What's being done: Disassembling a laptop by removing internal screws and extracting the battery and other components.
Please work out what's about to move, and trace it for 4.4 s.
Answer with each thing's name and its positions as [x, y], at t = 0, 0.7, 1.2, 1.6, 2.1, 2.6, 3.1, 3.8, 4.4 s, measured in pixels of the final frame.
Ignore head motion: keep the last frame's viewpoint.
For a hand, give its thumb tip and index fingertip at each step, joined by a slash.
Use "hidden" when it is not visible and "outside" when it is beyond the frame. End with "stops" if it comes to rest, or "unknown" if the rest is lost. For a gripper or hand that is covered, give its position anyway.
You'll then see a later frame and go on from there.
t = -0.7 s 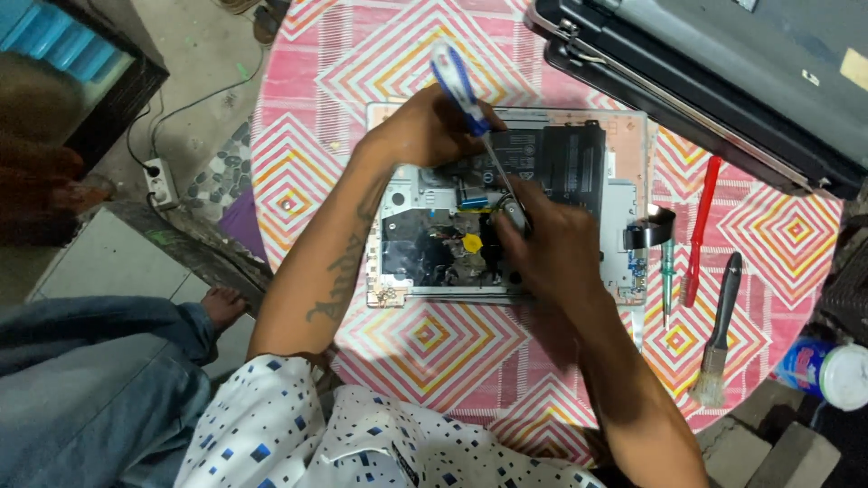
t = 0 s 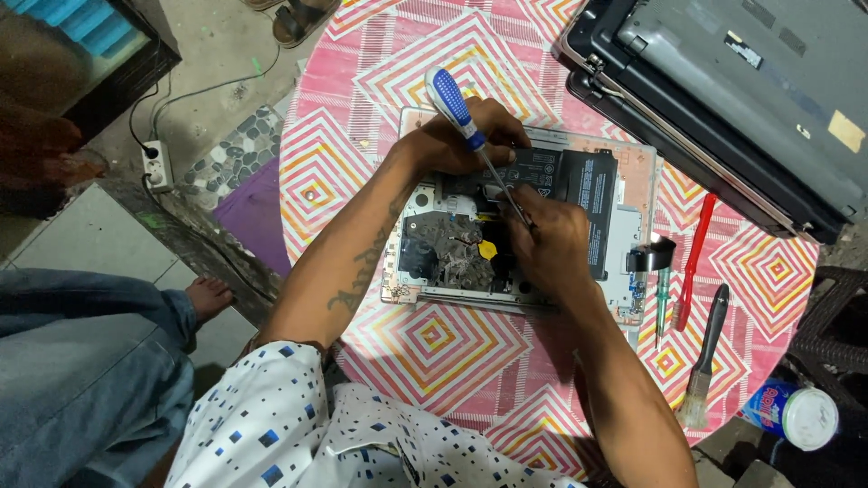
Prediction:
blue and white screwdriver: [480, 149] [495, 190] [497, 279] [505, 279] [515, 277] [561, 264] [589, 262] [674, 275] [792, 426]
black Lenovo laptop battery: [559, 180] [560, 180] [576, 134] [519, 16] [445, 14] [453, 26] [416, 76] stops
white ribbon cable with blue tip: [497, 204] [497, 204] [497, 204] [497, 204] [497, 204] [497, 204] [497, 204] [518, 188] [498, 187]
left hand: [517, 152]/[535, 150] [524, 156]/[532, 152] [512, 115]/[522, 118] [450, 32]/[458, 25] [376, 24]/[384, 21] [408, 41]/[396, 24] [521, 189]/[494, 179] [516, 184]/[506, 183] [493, 190]/[516, 191]
right hand: [506, 211]/[507, 207] [510, 253]/[507, 252] [515, 326]/[504, 312] [520, 324]/[508, 324] [527, 322]/[511, 315] [567, 308]/[540, 310] [591, 298]/[559, 304] [647, 332]/[616, 319] outside/[831, 434]

